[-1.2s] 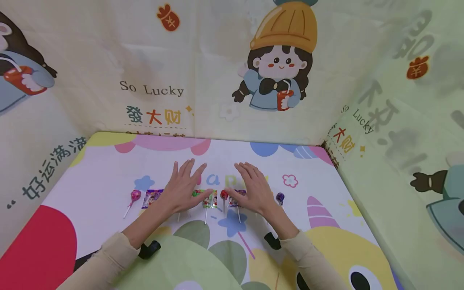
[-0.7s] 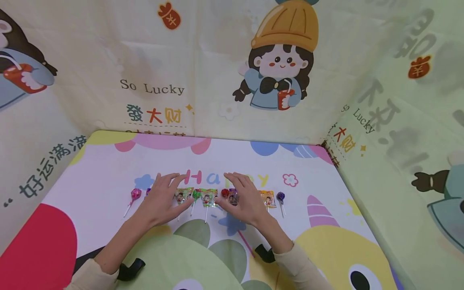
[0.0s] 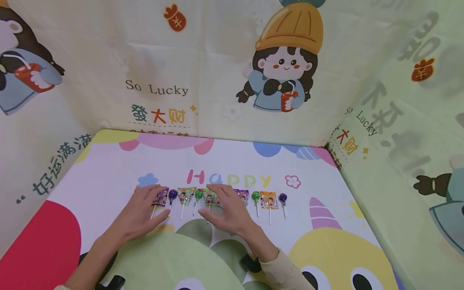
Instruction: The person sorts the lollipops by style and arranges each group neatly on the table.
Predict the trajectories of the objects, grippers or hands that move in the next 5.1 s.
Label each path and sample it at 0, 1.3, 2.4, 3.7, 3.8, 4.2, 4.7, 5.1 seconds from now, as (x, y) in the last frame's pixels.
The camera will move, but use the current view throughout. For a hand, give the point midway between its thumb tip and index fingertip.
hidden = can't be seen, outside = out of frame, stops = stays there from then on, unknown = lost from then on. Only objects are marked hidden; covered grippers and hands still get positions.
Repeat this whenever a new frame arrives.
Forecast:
lollipop in flat purple wrapper: (160, 198) (156, 197) (158, 197) (162, 176) (162, 172) (166, 166) stops
left hand: (164, 202) (155, 200) (157, 200) (159, 178) (160, 175) (163, 169) stops
right hand: (202, 201) (183, 200) stops

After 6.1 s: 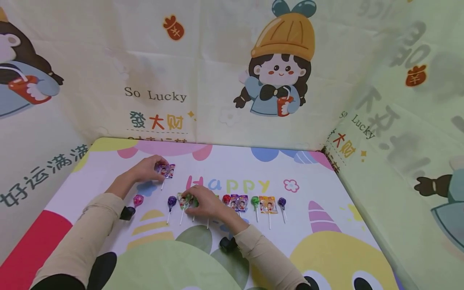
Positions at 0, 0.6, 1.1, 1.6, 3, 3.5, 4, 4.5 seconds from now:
lollipop in flat green wrapper: (187, 201) (186, 186) (183, 177) (183, 172) stops
right hand: (182, 206) (181, 191) (178, 181) (178, 174) (178, 172) (186, 174) (189, 182) (193, 189)

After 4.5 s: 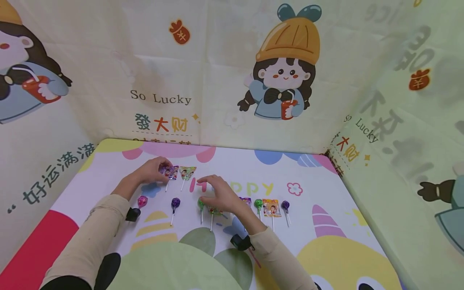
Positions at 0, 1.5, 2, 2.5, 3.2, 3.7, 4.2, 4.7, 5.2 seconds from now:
lollipop in flat green wrapper: (215, 210) (214, 205) (215, 205) (215, 205) (215, 206) (215, 205) (215, 203) (216, 195) (214, 185)
right hand: (197, 192) (211, 208) (210, 209) (211, 210) (211, 210) (212, 208) (212, 207) (213, 198) (211, 188)

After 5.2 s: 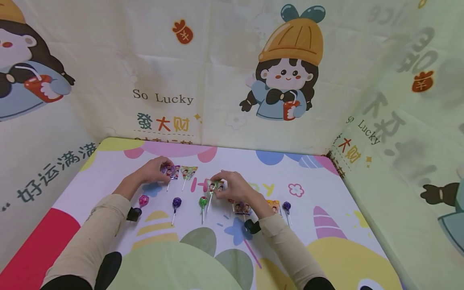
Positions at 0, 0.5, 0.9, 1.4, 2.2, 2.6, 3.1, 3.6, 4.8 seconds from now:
lollipop in flat green wrapper: (215, 186) (213, 179) (210, 175) (208, 173) stops
right hand: (212, 188) (209, 182) (207, 177) (204, 175) (203, 175) (204, 174) (208, 172) (214, 174) (229, 197)

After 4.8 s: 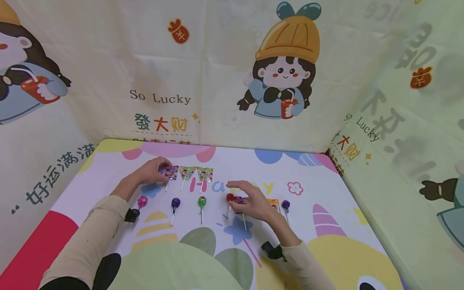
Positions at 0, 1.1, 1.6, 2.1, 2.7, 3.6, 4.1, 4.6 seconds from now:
lollipop in flat purple wrapper: (241, 203) (242, 206) (242, 206) (242, 205) (243, 203) (237, 186) (230, 177) (225, 174)
right hand: (227, 197) (241, 209) (241, 210) (240, 209) (242, 207) (236, 189) (229, 181) (223, 178)

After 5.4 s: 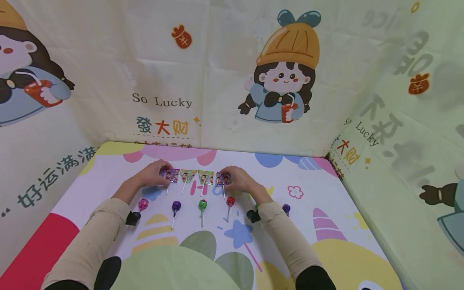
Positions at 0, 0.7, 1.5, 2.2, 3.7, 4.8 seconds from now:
right hand: (220, 182) (220, 182) (226, 184) (234, 191) (261, 203) (272, 213)

